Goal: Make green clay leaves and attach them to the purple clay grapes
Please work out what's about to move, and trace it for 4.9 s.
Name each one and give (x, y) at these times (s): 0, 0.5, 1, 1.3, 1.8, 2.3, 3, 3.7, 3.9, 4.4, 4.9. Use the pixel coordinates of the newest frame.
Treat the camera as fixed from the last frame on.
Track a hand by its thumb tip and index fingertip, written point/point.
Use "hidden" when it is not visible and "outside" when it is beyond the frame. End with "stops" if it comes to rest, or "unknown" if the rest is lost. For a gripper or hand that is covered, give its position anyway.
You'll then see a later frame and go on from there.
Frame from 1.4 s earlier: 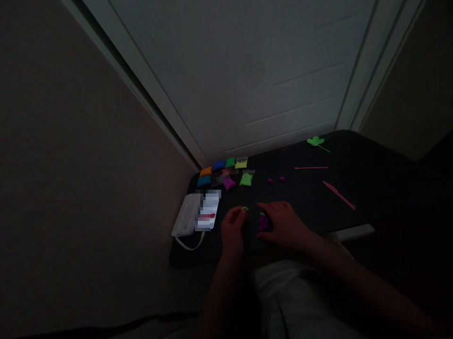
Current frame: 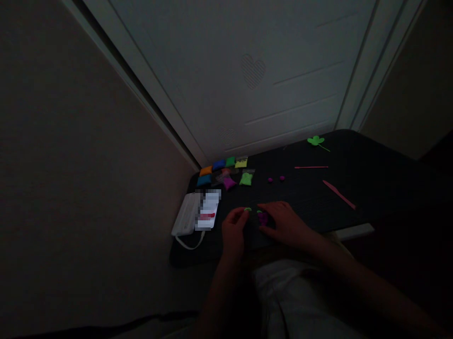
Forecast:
small green clay leaf: (248, 209) (260, 213) stops
left hand: (247, 212)/(246, 209) (259, 217)/(260, 213) (260, 218)/(262, 216) (260, 218)/(261, 215) (260, 218)/(260, 216) (260, 219)/(260, 215) (258, 218)/(256, 212) (259, 219)/(258, 211) stops
right hand: (262, 228)/(258, 206) (267, 219)/(262, 215) (268, 217)/(264, 215) (268, 218)/(263, 215) stops

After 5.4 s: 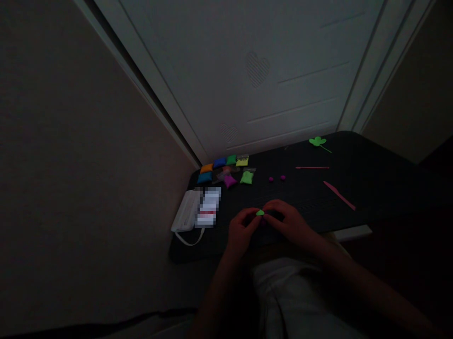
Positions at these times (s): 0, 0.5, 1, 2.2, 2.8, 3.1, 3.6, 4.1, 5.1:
small green clay leaf: (260, 213) (260, 213) (260, 213) (270, 203) (272, 203) (275, 209) (274, 212) stops
left hand: (261, 217)/(259, 211) (261, 217)/(261, 210) (261, 217)/(261, 211) (265, 219)/(254, 213) (266, 218)/(260, 211) (269, 222)/(261, 208) (271, 225)/(263, 210) stops
right hand: (266, 216)/(262, 213) (266, 216)/(262, 213) (266, 217)/(263, 214) (274, 205)/(271, 201) (277, 204)/(273, 201) (282, 213)/(277, 208) (282, 218)/(277, 212) (279, 220)/(274, 213) (279, 220)/(276, 215)

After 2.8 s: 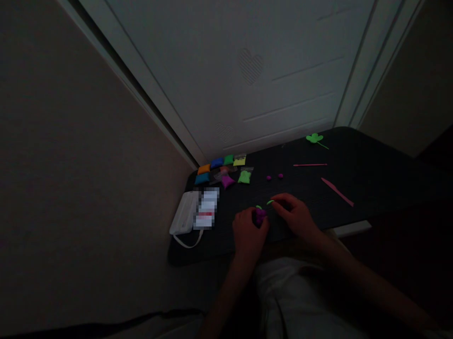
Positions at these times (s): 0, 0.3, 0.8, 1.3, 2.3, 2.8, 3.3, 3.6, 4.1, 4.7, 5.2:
small green clay leaf: (270, 202) (273, 208) (272, 212) (271, 213) (270, 213) (270, 214) (270, 210) (264, 204) (258, 201) (269, 204) (272, 206)
left hand: (265, 218)/(258, 211) (267, 221)/(259, 208) (269, 225)/(261, 210) (268, 225)/(260, 211) (268, 227)/(261, 212) (269, 227)/(262, 213) (267, 222)/(257, 208) (265, 215)/(254, 207) stops
right hand: (275, 204)/(271, 200) (280, 212)/(275, 207) (280, 217)/(274, 211) (277, 220)/(272, 213) (277, 219)/(273, 215) (276, 219)/(272, 215) (276, 215)/(273, 203) (275, 210)/(272, 201) (263, 225)/(262, 206) (276, 205)/(270, 202) (275, 207)/(271, 199)

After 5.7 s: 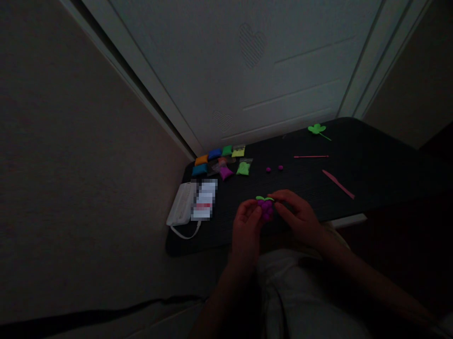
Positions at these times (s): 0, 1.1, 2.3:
right hand: (277, 206)/(268, 199) (272, 214)/(274, 188) (266, 216)/(264, 204)

